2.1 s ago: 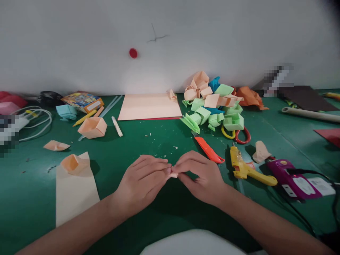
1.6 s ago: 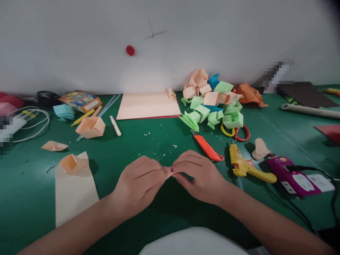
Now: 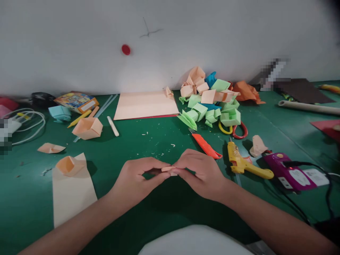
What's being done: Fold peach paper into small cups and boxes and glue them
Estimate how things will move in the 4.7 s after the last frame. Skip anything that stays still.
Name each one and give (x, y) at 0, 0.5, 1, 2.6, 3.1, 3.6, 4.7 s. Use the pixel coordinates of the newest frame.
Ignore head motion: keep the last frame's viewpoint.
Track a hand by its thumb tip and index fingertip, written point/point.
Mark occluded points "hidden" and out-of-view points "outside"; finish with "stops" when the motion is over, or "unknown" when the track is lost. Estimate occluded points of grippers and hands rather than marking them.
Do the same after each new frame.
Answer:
accordion-folded peach paper strip: (168, 169) (167, 167) (167, 163) (158, 159) (147, 159) (163, 162) (161, 167)
yellow hot glue gun: (237, 159) (237, 159) (237, 159) (237, 159) (246, 150) (253, 144) (197, 165)
left hand: (168, 172)/(170, 172) (166, 171)/(167, 168) (165, 173)/(168, 155) (155, 156)/(163, 156) (136, 163)/(142, 150) (158, 168)/(158, 177) (163, 172)/(171, 172)
right hand: (174, 169)/(171, 176) (172, 170)/(170, 173) (170, 171)/(166, 155) (229, 162)/(221, 152) unknown

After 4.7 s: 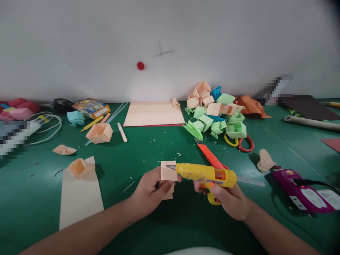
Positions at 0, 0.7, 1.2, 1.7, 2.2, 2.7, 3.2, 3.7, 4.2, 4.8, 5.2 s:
yellow hot glue gun: (206, 175) (207, 176) (207, 178) (206, 178) (206, 179) (206, 180) (206, 182) (208, 182) (208, 181) stops
left hand: (170, 180)/(178, 180) (171, 182)/(181, 182) (171, 181)/(181, 182) (169, 180)/(174, 186) (168, 179)/(173, 185) (169, 179)/(174, 183) (168, 179)/(176, 180) (168, 179)/(175, 179) (167, 179)/(173, 179) (166, 178)/(175, 176) (166, 178)/(174, 175)
right hand: (208, 185)/(195, 188) (207, 186)/(198, 192) (208, 188)/(202, 194) (207, 189)/(204, 197) (207, 189)/(205, 196) (207, 191)/(206, 197) (209, 193)/(207, 199) (211, 194)/(209, 200) (211, 192)/(211, 199) stops

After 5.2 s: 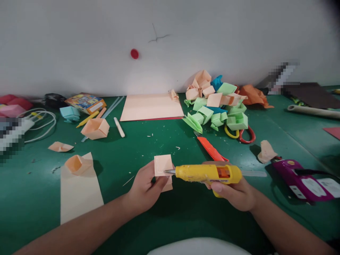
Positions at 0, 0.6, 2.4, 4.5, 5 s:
accordion-folded peach paper strip: (163, 169) (163, 170) (169, 173) stops
yellow hot glue gun: (209, 174) (211, 174) (214, 171) hidden (220, 170)
left hand: (164, 172)/(173, 169) (164, 172)/(173, 169) (170, 176)/(180, 177) stops

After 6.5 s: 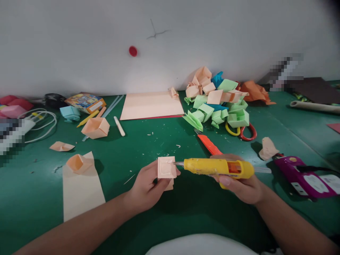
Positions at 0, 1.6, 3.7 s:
right hand: (218, 179)/(222, 184) (216, 187)/(208, 187) (217, 186)/(209, 187)

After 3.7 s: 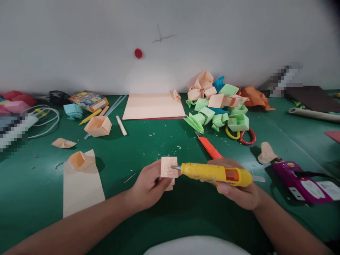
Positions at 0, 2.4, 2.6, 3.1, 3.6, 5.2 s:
yellow hot glue gun: (217, 174) hidden (214, 175) (216, 175) (217, 175) (224, 176)
left hand: (169, 173)/(180, 174) (169, 174)/(174, 180) (169, 174)/(174, 179) (168, 175)/(175, 179) (168, 174)/(174, 178) (176, 178)/(182, 176)

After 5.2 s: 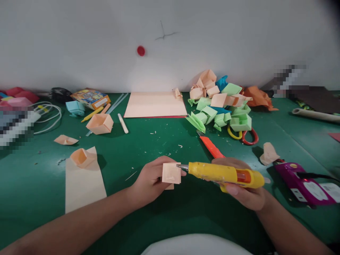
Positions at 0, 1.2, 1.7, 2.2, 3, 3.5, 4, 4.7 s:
accordion-folded peach paper strip: (171, 174) (172, 171) (171, 167) stops
left hand: (178, 177)/(184, 175) (178, 175)/(183, 176) (172, 171)/(181, 173) (172, 172)/(181, 173) stops

